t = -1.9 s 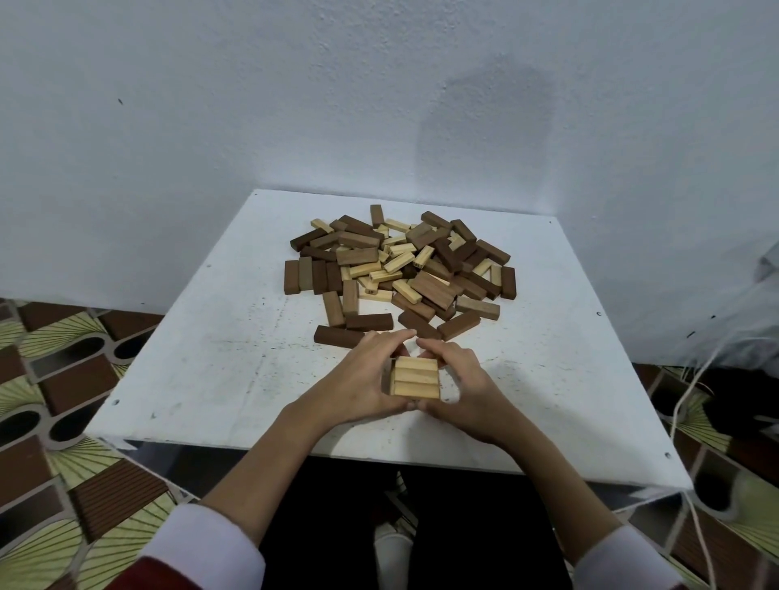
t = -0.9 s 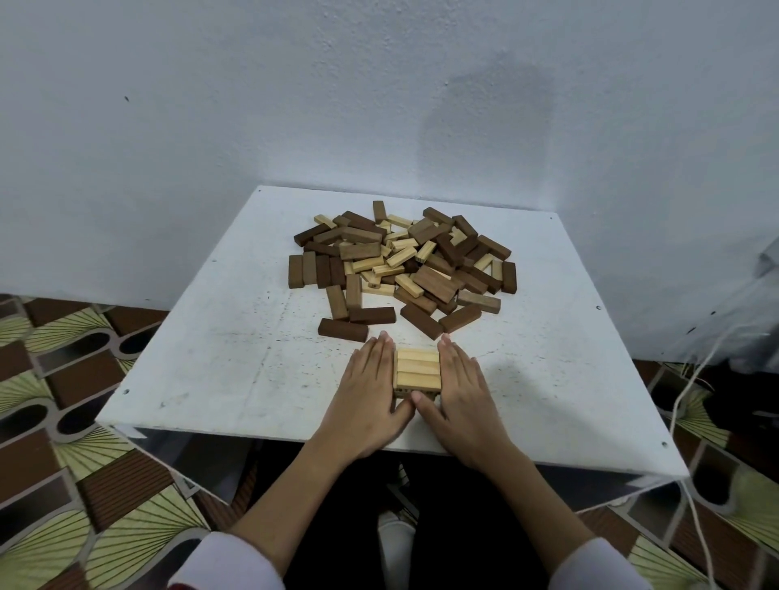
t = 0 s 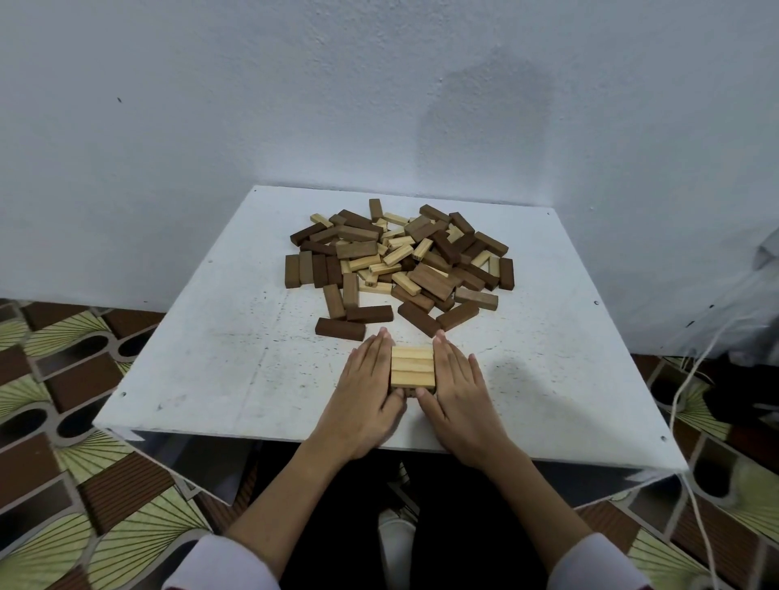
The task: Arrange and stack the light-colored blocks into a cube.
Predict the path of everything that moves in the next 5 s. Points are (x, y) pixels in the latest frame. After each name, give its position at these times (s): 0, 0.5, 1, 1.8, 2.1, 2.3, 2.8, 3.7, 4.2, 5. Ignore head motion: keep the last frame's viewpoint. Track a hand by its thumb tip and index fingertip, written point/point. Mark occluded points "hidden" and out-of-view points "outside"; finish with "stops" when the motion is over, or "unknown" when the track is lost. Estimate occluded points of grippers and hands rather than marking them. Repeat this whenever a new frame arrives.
set of three light wooden blocks: hidden hidden hidden hidden hidden hidden hidden hidden (383, 258) (349, 280)
left hand: (404, 379)/(390, 325) (402, 381)/(389, 328) (407, 383)/(388, 325) (405, 390)/(388, 329) (405, 389)/(388, 328) (407, 385)/(386, 323) (402, 389)/(388, 326) (378, 279)/(367, 269) (366, 270)/(374, 241) (360, 302)/(350, 254)
right hand: (419, 383)/(436, 332) (420, 383)/(435, 333) (419, 382)/(436, 333) (427, 385)/(435, 334) (428, 385)/(435, 334) (427, 384)/(436, 333) (427, 380)/(433, 333) (407, 276)/(406, 267) (410, 260)/(398, 246) (351, 272)/(345, 282)

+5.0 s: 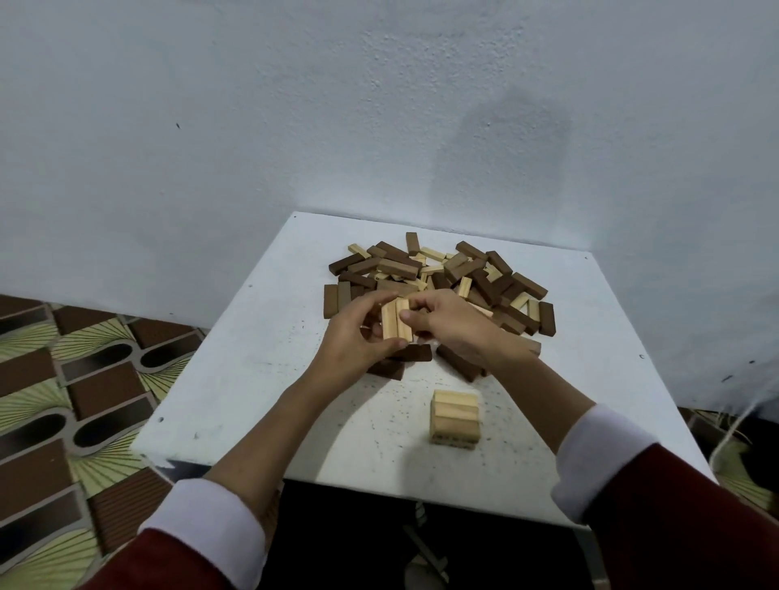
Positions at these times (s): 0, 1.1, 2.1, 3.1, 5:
set of three light wooden blocks: (397, 320) (356, 396) (361, 397) (361, 400) (458, 409)
left hand: (406, 344)/(400, 294) (366, 418)/(357, 378) (367, 416)/(359, 372) (362, 423)/(362, 375) (467, 442)/(457, 384)
right hand: (398, 312)/(392, 321) (367, 405)/(373, 363) (364, 421)/(370, 374) (366, 417)/(370, 361) (446, 430)/(456, 358)

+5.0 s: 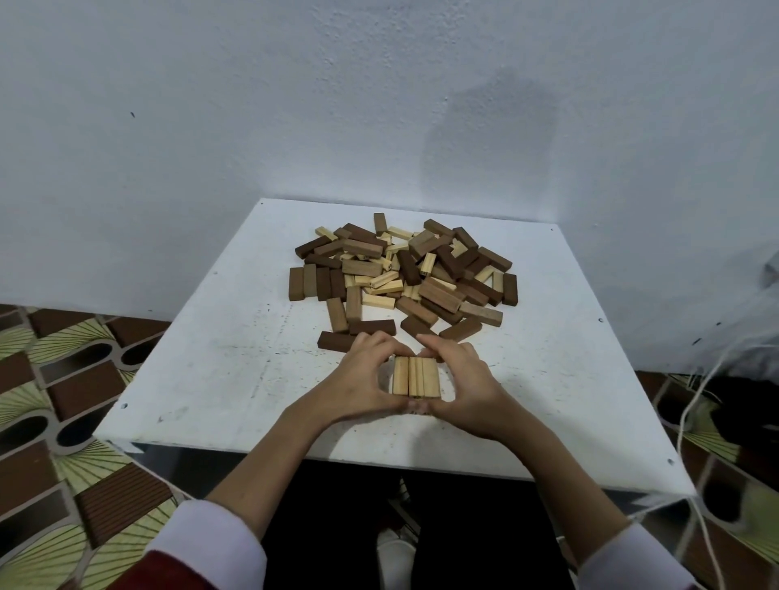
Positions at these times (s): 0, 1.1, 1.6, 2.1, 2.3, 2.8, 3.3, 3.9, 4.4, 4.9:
stack of light wooden blocks: (416, 403) hidden hidden (416, 398) (416, 398) (416, 392) stops

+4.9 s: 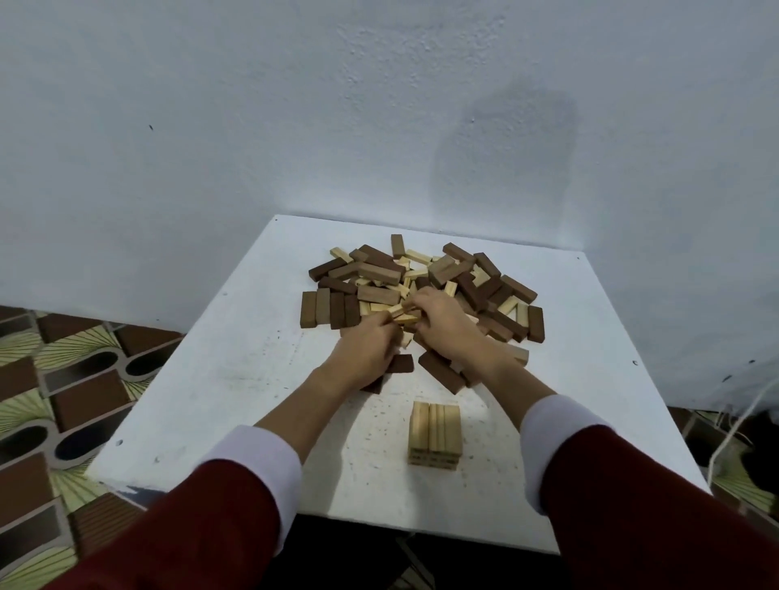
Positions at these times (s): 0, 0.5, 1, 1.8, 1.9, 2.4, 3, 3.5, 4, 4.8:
set of three light wooden blocks: (403, 315) (403, 313) (405, 309) (330, 401) (328, 407) stops
left hand: (396, 339)/(397, 332) (390, 333)/(398, 326) (393, 312)/(400, 301) (330, 400)/(323, 390) (329, 409)/(326, 390) (328, 415)/(315, 374) (326, 438)/(336, 366) (331, 434)/(331, 368) stops
right hand: (423, 320)/(404, 306) (413, 314)/(413, 303) (411, 308)/(407, 320) (340, 392)/(341, 380) (337, 399)/(339, 385) (334, 408)/(338, 388) (362, 408)/(352, 391) (365, 415)/(352, 389) (361, 412)/(349, 393) (359, 411)/(350, 391)

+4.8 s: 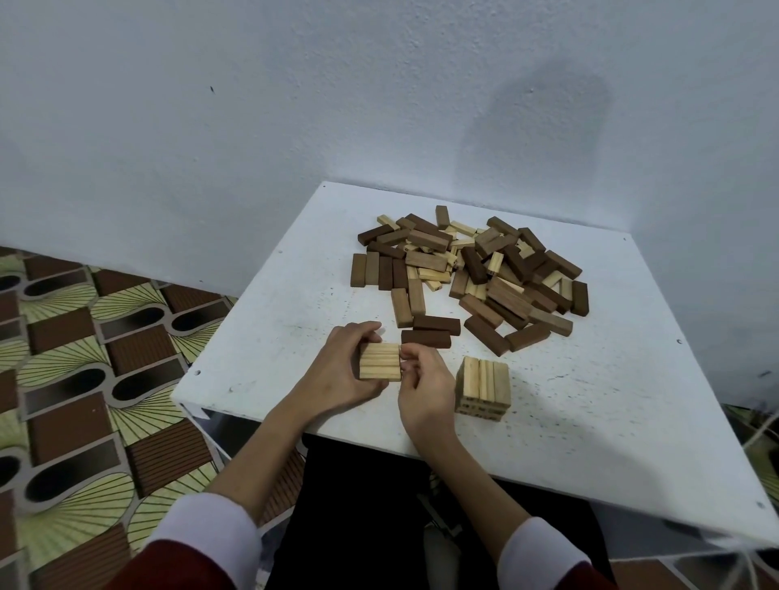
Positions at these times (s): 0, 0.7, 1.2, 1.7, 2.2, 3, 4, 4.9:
set of three light wooden blocks: (380, 361) (381, 337) (487, 364) (491, 377) stops
left hand: (385, 381)/(384, 325) (392, 357)/(380, 299) (494, 392)/(496, 309) (497, 405)/(496, 322) (489, 406)/(493, 322) (472, 359)/(472, 347) (470, 400)/(465, 337) (468, 399)/(462, 337)
right hand: (409, 364)/(401, 346) (395, 357)/(394, 313) (487, 391)/(496, 320) (485, 399)/(496, 330) (485, 400)/(492, 329) (523, 373)/(507, 347) (498, 400)/(509, 344) (499, 399)/(510, 346)

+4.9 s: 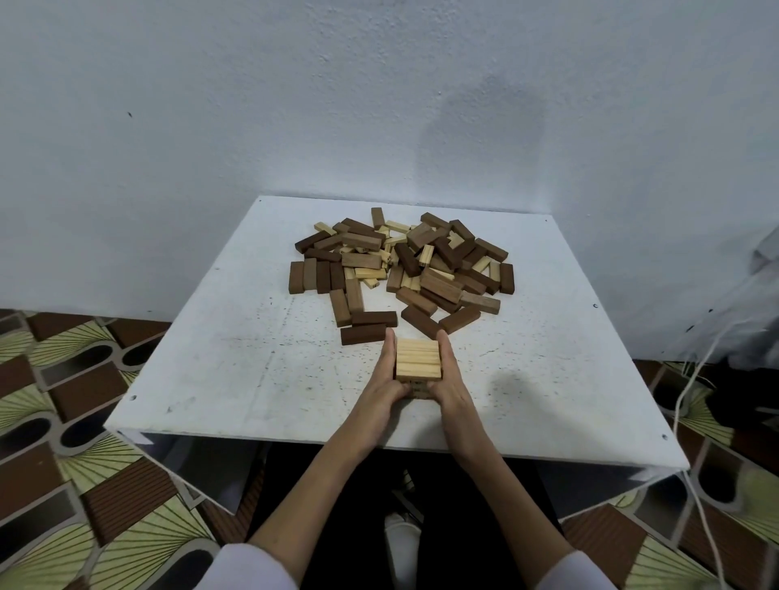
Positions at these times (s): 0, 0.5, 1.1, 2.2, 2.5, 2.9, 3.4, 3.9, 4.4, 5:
set of three light wooden blocks: hidden hidden hidden (367, 267) (362, 272) (364, 272) (316, 303) (309, 352) (307, 355) (311, 358)
left hand: (405, 383)/(394, 326) (351, 314)/(365, 300) (372, 277)/(377, 259) (377, 270)/(374, 248) (372, 273)/(370, 256) (363, 273)/(358, 257) (313, 303)/(308, 286) (307, 346)/(305, 330) (275, 348)/(289, 322) (311, 378)/(307, 324)
right hand: (428, 378)/(439, 329) (442, 299)/(428, 285) (402, 285)/(397, 275) (417, 272)/(410, 270) (421, 279)/(407, 277) (381, 275)/(389, 259) (316, 296)/(322, 297) (313, 342)/(333, 334) (318, 355)/(323, 327) (317, 379)/(325, 328)

